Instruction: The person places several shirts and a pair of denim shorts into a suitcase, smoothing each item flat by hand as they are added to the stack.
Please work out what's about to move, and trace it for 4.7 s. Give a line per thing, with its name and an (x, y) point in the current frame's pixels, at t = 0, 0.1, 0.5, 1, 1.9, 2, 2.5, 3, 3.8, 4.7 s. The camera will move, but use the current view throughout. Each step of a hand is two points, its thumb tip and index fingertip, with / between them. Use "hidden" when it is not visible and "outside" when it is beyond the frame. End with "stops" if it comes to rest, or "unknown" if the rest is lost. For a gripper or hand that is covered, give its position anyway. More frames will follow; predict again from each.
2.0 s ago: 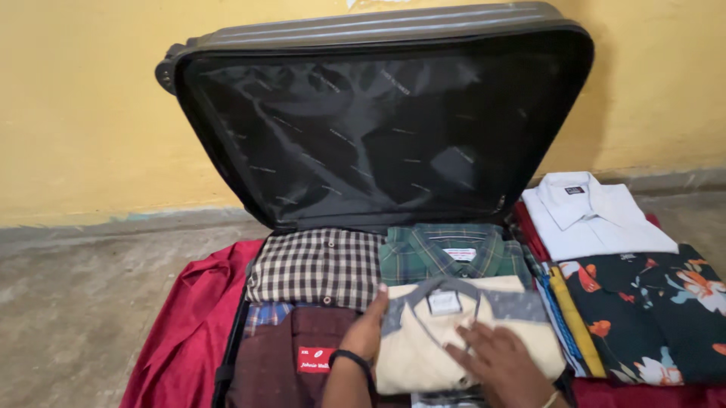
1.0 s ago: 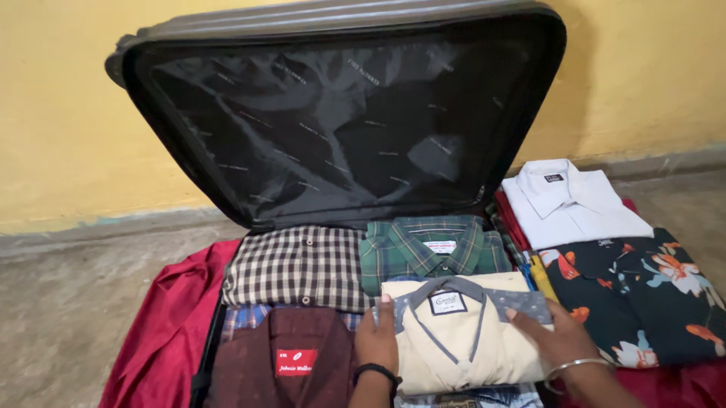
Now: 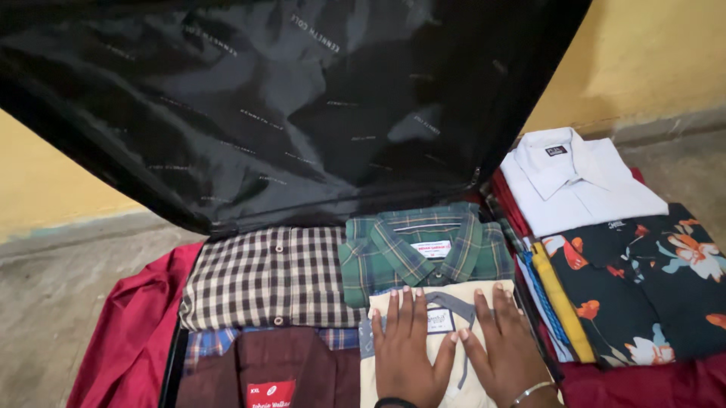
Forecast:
left hand: (452, 338)/(417, 295) (451, 335)/(416, 294) (452, 348)/(406, 307) (440, 351)/(399, 304) (449, 339)/(416, 293) (452, 333)/(424, 288) (447, 329)/(424, 285) (446, 331)/(421, 288) (438, 347)/(400, 309) (437, 338)/(411, 293)
right hand: (468, 337)/(482, 294) (467, 339)/(479, 296) (465, 333)/(475, 293) (470, 333)/(480, 295) (466, 334)/(471, 293) (465, 332)/(465, 295) (459, 328)/(459, 292) (459, 332)/(463, 293) (449, 350)/(449, 310) (449, 328)/(455, 294)

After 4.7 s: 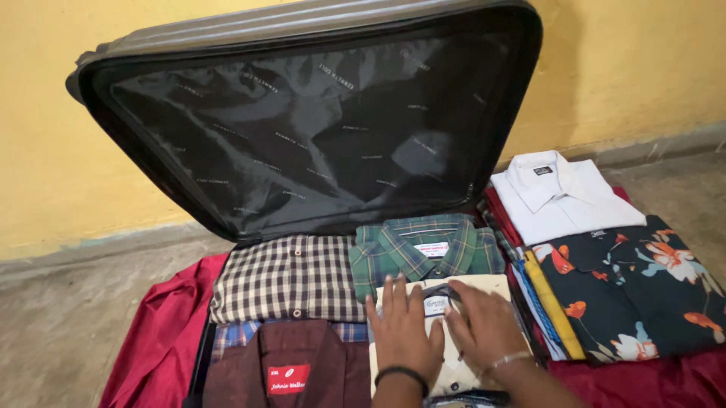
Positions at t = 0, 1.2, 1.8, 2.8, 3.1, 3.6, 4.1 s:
white collared shirt: (564, 201) (564, 201) (601, 235) (395, 281) (407, 286) (421, 292) (410, 306)
left hand: (439, 320)/(416, 283) (550, 257)/(550, 224) (508, 264)/(454, 217) (373, 234)/(393, 234) (358, 233)/(379, 241) (308, 256)/(323, 269) (292, 278)/(261, 276)
right hand: (450, 312)/(455, 284) (572, 246)/(557, 219) (615, 181)/(608, 184) (393, 286)/(404, 234) (432, 271)/(424, 242) (503, 242)/(494, 224) (492, 260)/(494, 246)

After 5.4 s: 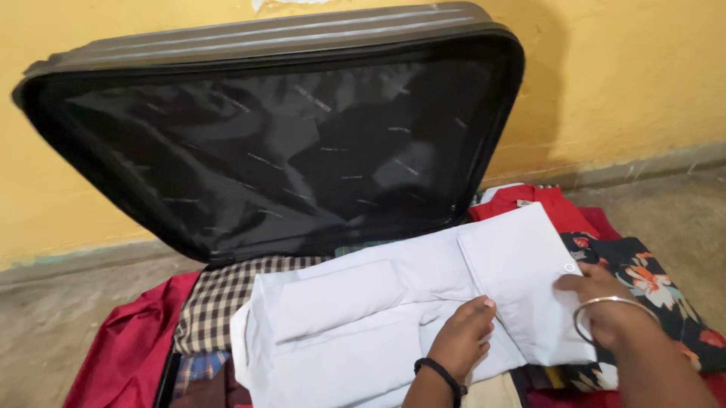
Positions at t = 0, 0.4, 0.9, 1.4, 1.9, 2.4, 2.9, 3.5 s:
white collared shirt: (408, 308) (416, 309) (384, 311) (369, 314) (371, 314) (366, 307) stops
left hand: (490, 303)/(488, 304) (498, 297)/(495, 294) (482, 257)/(498, 261) (448, 254)/(453, 273) (431, 268)/(416, 230) (452, 234)/(445, 236) (450, 228)/(448, 225) (454, 217)/(445, 223)
right hand: (556, 280)/(553, 273) (557, 273)/(578, 269) (503, 277)/(512, 242) (449, 306)/(450, 263) (483, 283)/(503, 281) (471, 284)/(484, 294) (466, 288)/(476, 289) (461, 299)/(470, 288)

